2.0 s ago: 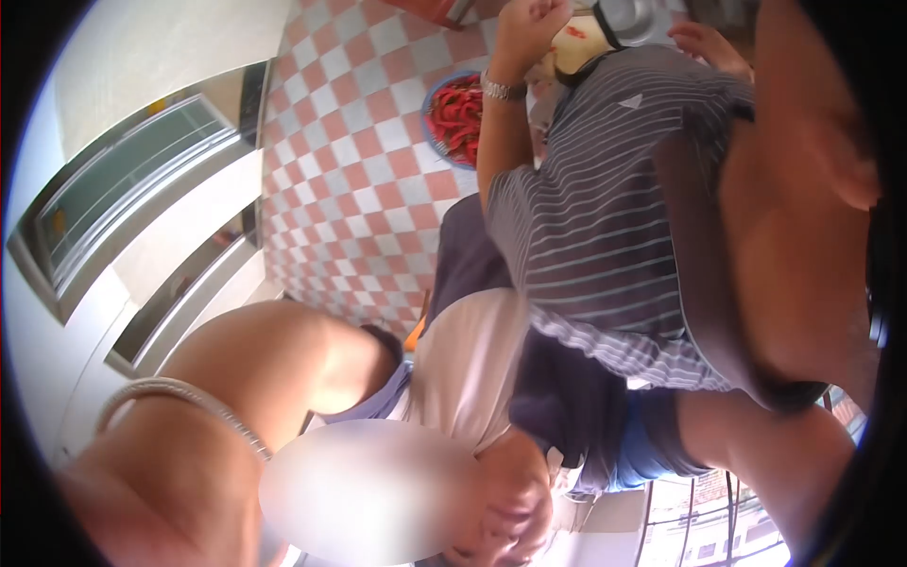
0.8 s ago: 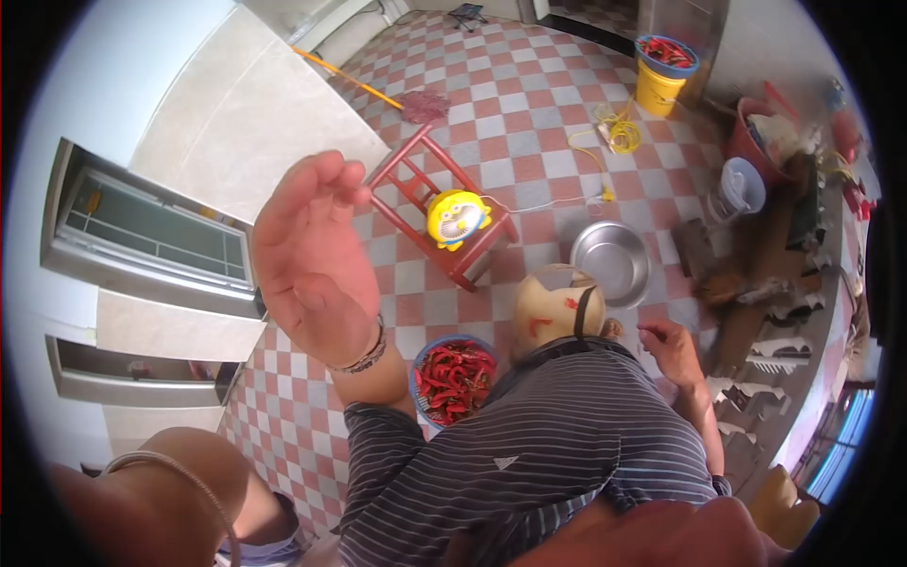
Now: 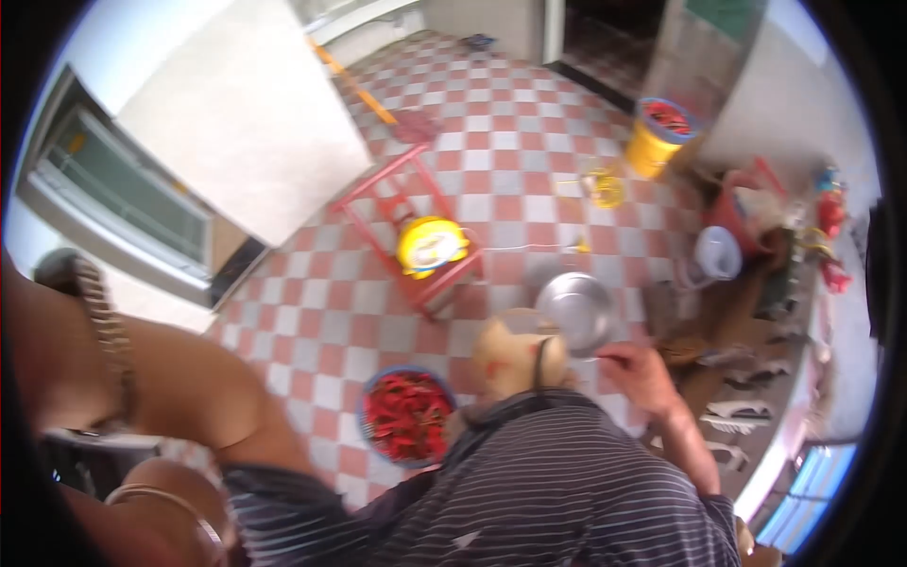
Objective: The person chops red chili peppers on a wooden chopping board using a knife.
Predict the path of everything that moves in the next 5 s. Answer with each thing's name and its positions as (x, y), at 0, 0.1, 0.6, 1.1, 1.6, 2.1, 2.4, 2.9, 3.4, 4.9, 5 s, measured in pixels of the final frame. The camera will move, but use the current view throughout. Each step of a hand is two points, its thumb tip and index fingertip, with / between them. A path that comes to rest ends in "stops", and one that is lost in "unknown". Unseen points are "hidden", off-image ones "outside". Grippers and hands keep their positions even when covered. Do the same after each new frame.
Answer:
right hand: (601, 365)/(595, 357) (600, 366)/(594, 359) (595, 376)/(593, 367) (588, 373)/(586, 366) (587, 368)/(586, 363) (637, 408)/(639, 415) (627, 385)/(627, 383) (612, 402)/(611, 407) (559, 390)/(562, 392) (546, 346)/(545, 338) (545, 337)/(544, 325)

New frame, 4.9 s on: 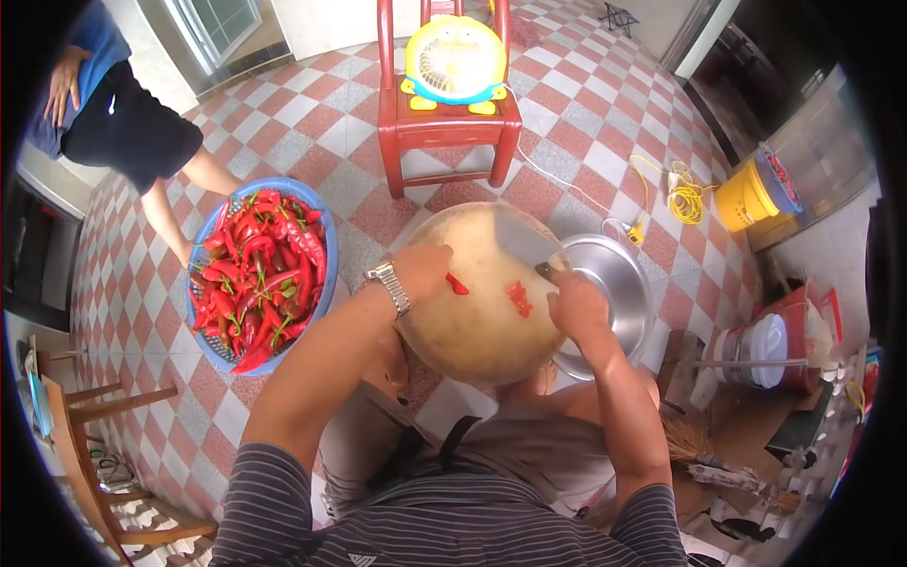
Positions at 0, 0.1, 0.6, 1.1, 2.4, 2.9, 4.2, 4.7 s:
cleaver with wooden handle: (529, 245) (528, 246) (530, 254) (516, 308) (477, 310) (475, 307) (494, 297) (489, 296)
curved red chili pepper: (455, 283) (455, 284) (462, 305) (464, 302) (466, 299) (463, 301) (436, 272) (436, 272)
left hand: (439, 276)/(440, 267) (436, 281)/(438, 273) (445, 297)/(447, 291) (451, 294)/(448, 281) (452, 297)/(446, 298) (450, 300)/(443, 293) (464, 365)/(464, 361) (462, 361)/(462, 359)
right hand: (552, 297)/(557, 281) (555, 284)/(565, 263) (554, 293)/(566, 279) (523, 348)/(528, 339) (495, 347)/(507, 341) (497, 338)/(504, 332) (508, 325)/(519, 318) (505, 328)/(516, 323)

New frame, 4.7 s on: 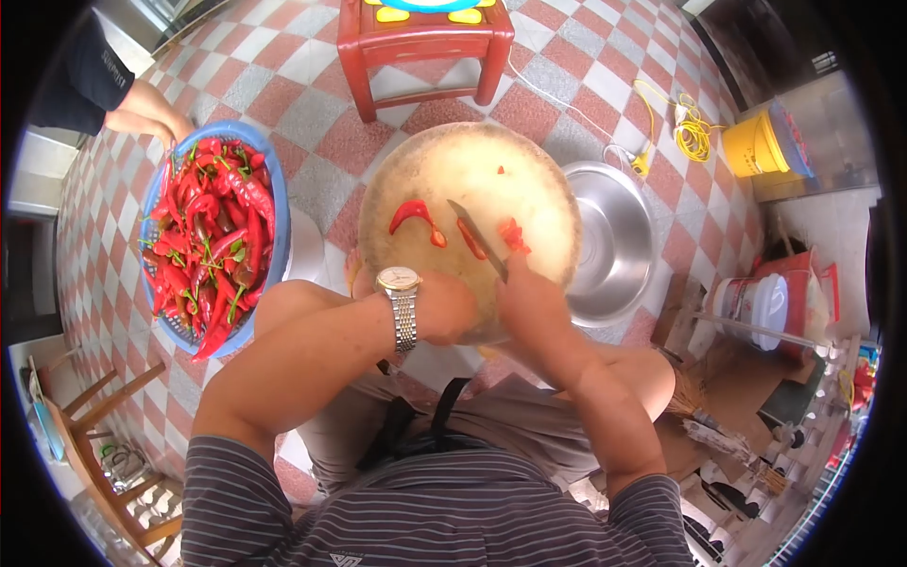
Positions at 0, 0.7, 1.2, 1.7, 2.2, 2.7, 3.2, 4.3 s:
cleaver with wooden handle: (478, 238) (533, 271) (527, 264) (503, 247) (497, 247) (487, 248) (481, 247) (471, 248)
curved red chili pepper: (411, 210) (411, 210) (411, 210) (411, 210) (411, 210) (411, 210) (411, 210) (433, 235)
slit red chili strip: (469, 240) (480, 248) (492, 248) (489, 251) (488, 252) (483, 254) hidden hidden
left hand: (445, 326)/(446, 321) (457, 232)/(471, 231) (467, 256)/(465, 253) (467, 253)/(466, 251) (464, 252)/(464, 253) (462, 252)/(465, 254) (465, 255)/(471, 255) (421, 214)/(413, 205)
right hand: (498, 282)/(512, 275) (543, 315)/(555, 305) (533, 314)/(547, 299) (510, 299)/(525, 286) (508, 296)/(523, 286) (499, 299)/(514, 288) (491, 294)/(505, 285) (486, 293)/(501, 283)

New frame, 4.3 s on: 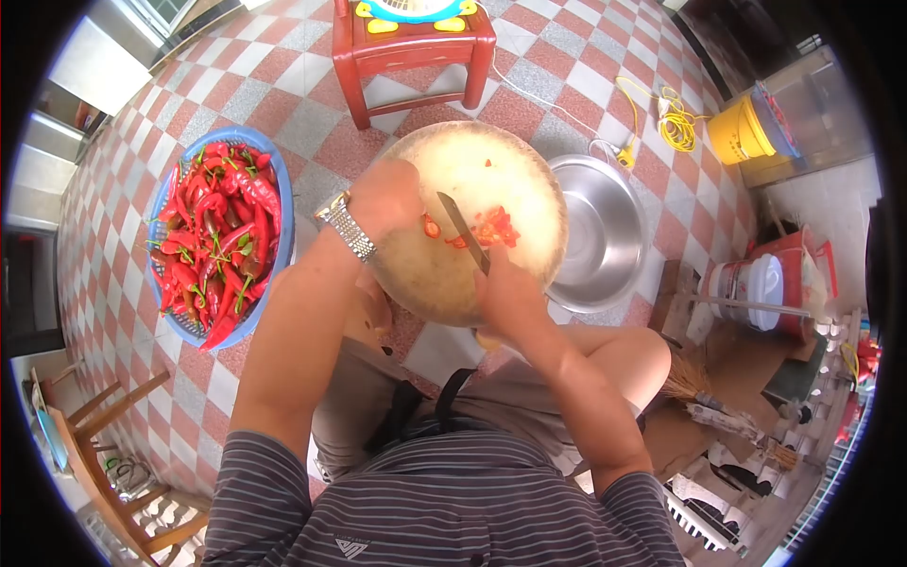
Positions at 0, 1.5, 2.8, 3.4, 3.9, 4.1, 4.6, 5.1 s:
cleaver with wooden handle: (462, 231) (528, 274) (488, 241) (509, 229) (484, 234) (475, 235) (459, 216) (518, 229)
curved red chili pepper: (427, 223) (419, 217) (409, 200) (448, 226) (449, 238) (449, 240) (451, 242) hidden
pile of chopped chili: (493, 228) (493, 228) (503, 225) (514, 209) stops
left hand: (415, 202)/(408, 195) (397, 209)/(398, 208) (390, 196)/(384, 195) (440, 226)/(431, 217) (449, 234)/(433, 230) (449, 235)/(434, 230) (453, 231)/(436, 229) (468, 224)/(475, 218)
right hand: (478, 272)/(492, 262) (536, 317)/(550, 305) (511, 278)/(522, 268) (521, 269)/(533, 262) (495, 282)/(507, 269) (484, 281)/(497, 272) (474, 266)/(486, 258) (528, 273)/(538, 262)

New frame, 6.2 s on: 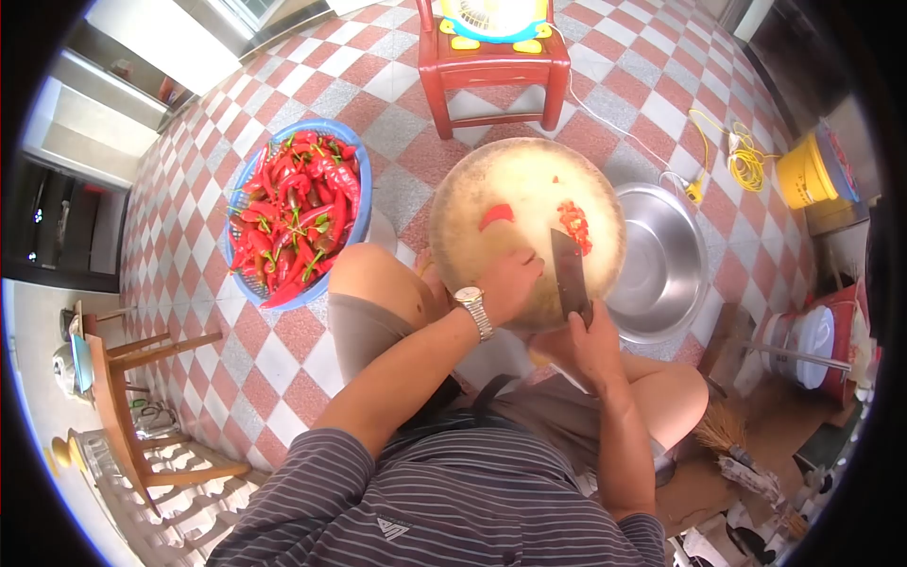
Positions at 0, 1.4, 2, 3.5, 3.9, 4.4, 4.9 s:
cleaver with wooden handle: (570, 275) (539, 234) (551, 239) (563, 232) stops
black smartphone: hidden hidden hidden (334, 488) (312, 139) (429, 47) (433, 44)
left hand: (532, 277)/(540, 268) (389, 394)/(377, 366) (384, 411)/(373, 379) (306, 500)/(305, 471) (277, 157)/(283, 159) (421, 55)/(426, 58) (411, 49)/(417, 60)
right hand: (573, 314)/(583, 303) (559, 298)/(569, 271) (562, 315)/(571, 302) (520, 348)/(520, 331) (530, 365)/(531, 348) (555, 320)/(556, 307) (555, 302)/(556, 288)

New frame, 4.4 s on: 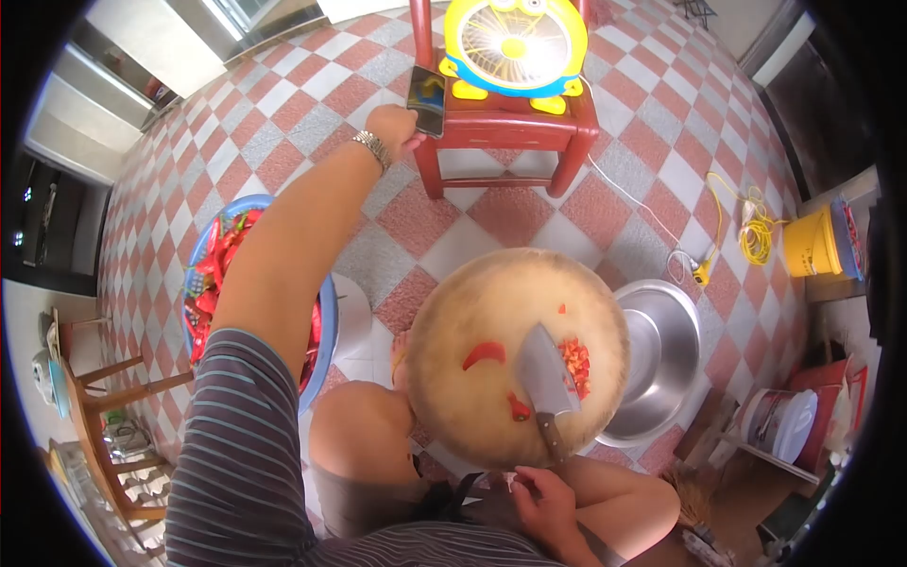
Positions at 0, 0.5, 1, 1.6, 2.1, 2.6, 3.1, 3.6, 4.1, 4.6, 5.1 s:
cleaver with wooden handle: (547, 380) (547, 380) (547, 380) (556, 435) (523, 435) (547, 428) (545, 422) (527, 445) (554, 441) (526, 462) (487, 464)
small red chili piece: (519, 407) (519, 407) (519, 407) (514, 415) (510, 422) (503, 438) (503, 438) (503, 438) (503, 438) (493, 454) hidden
blue basket of red chilies: (234, 283) (234, 283) (234, 283) (234, 283) (234, 283) (234, 283) (259, 312) stops
left hand: (413, 115)/(419, 118) (404, 100)/(410, 114) (510, 340)/(514, 328) (515, 438)/(527, 429) (510, 443)/(521, 435) (380, 504)/(382, 499) (225, 404)/(249, 369) (228, 383)/(250, 356) (217, 454)/(214, 435) (478, 486)/(492, 477) (473, 480)/(483, 475)
right hand: (513, 486)/(518, 471) (518, 472)/(522, 457) (540, 459)/(554, 441) (567, 480)/(581, 464) (537, 485)/(552, 470) (551, 475)/(561, 461) (547, 469)/(558, 456) (528, 488)/(541, 474) (567, 495)/(579, 476) (533, 506)/(545, 490) (497, 510)/(510, 496)

